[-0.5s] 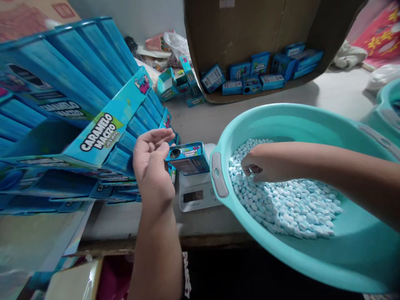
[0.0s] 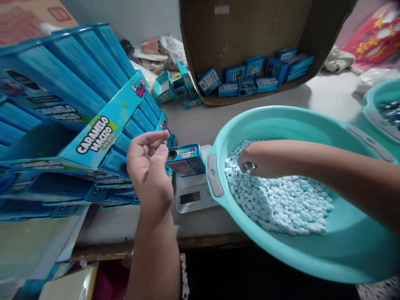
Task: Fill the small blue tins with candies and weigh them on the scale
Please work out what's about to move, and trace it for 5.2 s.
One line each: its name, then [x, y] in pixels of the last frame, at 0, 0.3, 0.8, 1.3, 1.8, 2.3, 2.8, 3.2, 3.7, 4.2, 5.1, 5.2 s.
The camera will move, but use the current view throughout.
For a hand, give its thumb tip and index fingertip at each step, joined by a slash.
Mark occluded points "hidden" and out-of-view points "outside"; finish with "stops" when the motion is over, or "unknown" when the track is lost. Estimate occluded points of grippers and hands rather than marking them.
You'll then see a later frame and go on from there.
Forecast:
small blue candy tin: [186, 160] [189, 160] [187, 161] [194, 137] [205, 143] [197, 147] [187, 160] [187, 162] [187, 162] [205, 145] [208, 146] [208, 144]
left hand: [165, 146]/[163, 135] [175, 145]/[174, 135] [180, 146]/[167, 132] [200, 156]/[189, 128] [210, 166]/[233, 154] [198, 157]/[189, 131] [180, 164]/[163, 139] [159, 161]/[152, 140] [170, 161]/[163, 140] [201, 162]/[222, 143] [204, 158]/[232, 149] [205, 158]/[233, 148]

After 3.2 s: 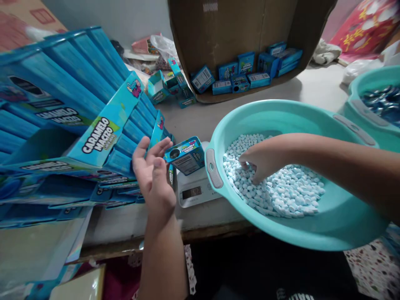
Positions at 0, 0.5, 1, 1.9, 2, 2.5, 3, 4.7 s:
small blue candy tin: [186, 157] [186, 157] [202, 140] [206, 140] [206, 138] [185, 150] [180, 156] [181, 157]
left hand: [160, 157]/[151, 138] [171, 157]/[162, 138] [200, 157]/[218, 137] [203, 153]/[229, 141] [204, 153]/[229, 140] [193, 160]/[170, 137] [178, 164]/[164, 144] [101, 221]/[78, 221]
right hand: [255, 184]/[247, 170] [253, 180]/[249, 174] [255, 181]/[251, 176] [255, 181]/[250, 175] [255, 181]/[251, 175] [256, 180]/[252, 175] [253, 178]/[255, 176] [252, 185]/[247, 182]

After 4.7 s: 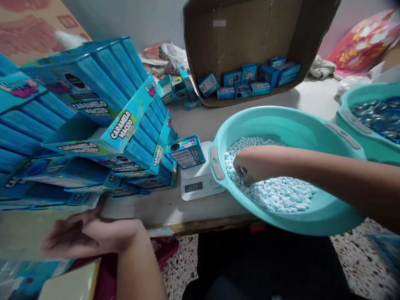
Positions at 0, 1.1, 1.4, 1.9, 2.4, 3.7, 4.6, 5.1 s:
small blue candy tin: [186, 152] [186, 152] [186, 152] [184, 142] [278, 139] [193, 148] stops
left hand: [112, 205]/[91, 202] [99, 210]/[83, 214] [109, 206]/[100, 212] [176, 195]/[175, 191] [181, 187]/[176, 182] [165, 182]/[160, 180] stops
right hand: [250, 182]/[246, 179] [247, 146]/[246, 147] [255, 157]/[247, 156] [185, 146]/[175, 130] [281, 145]/[269, 138] [203, 130]/[203, 127] [270, 126]/[256, 128] [250, 173]/[245, 169]

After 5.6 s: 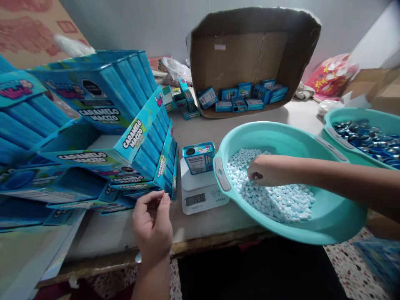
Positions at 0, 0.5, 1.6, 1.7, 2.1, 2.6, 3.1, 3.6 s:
small blue candy tin: [199, 157] [199, 157] [199, 157] [199, 157] [199, 159] [153, 39] hidden [21, 87]
left hand: [166, 194]/[162, 193] [166, 194]/[162, 193] [166, 194]/[161, 193] [166, 194]/[161, 193] [164, 194]/[160, 192] [133, 210]/[105, 217] unknown
right hand: [261, 180]/[264, 183] [206, 133]/[205, 138] [230, 138]/[225, 142] [203, 142]/[200, 137] [199, 163]/[199, 154] [144, 34]/[134, 5] unknown

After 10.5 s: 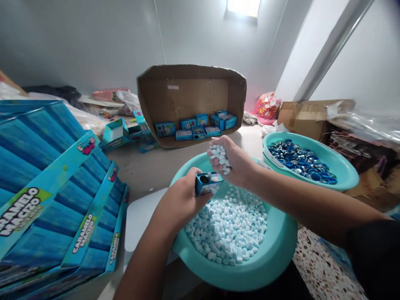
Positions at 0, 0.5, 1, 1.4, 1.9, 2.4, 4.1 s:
small blue candy tin: [208, 183] [206, 188] [207, 188] [206, 188] [206, 185] [202, 178] [194, 172]
handful of white and blue candies: [219, 158] [207, 164] [208, 168] [208, 171] [209, 172] hidden hidden
left hand: [210, 192]/[205, 182] [213, 195]/[204, 174] [213, 195]/[204, 173] [214, 193]/[205, 169] [214, 193]/[204, 174] [210, 187]/[197, 173] [196, 180]/[185, 167]
right hand: [211, 141]/[212, 146] [200, 142]/[204, 149] [204, 140]/[212, 154] [203, 135]/[211, 155] [207, 130]/[203, 157] [205, 142]/[202, 154] [190, 212]/[187, 221]

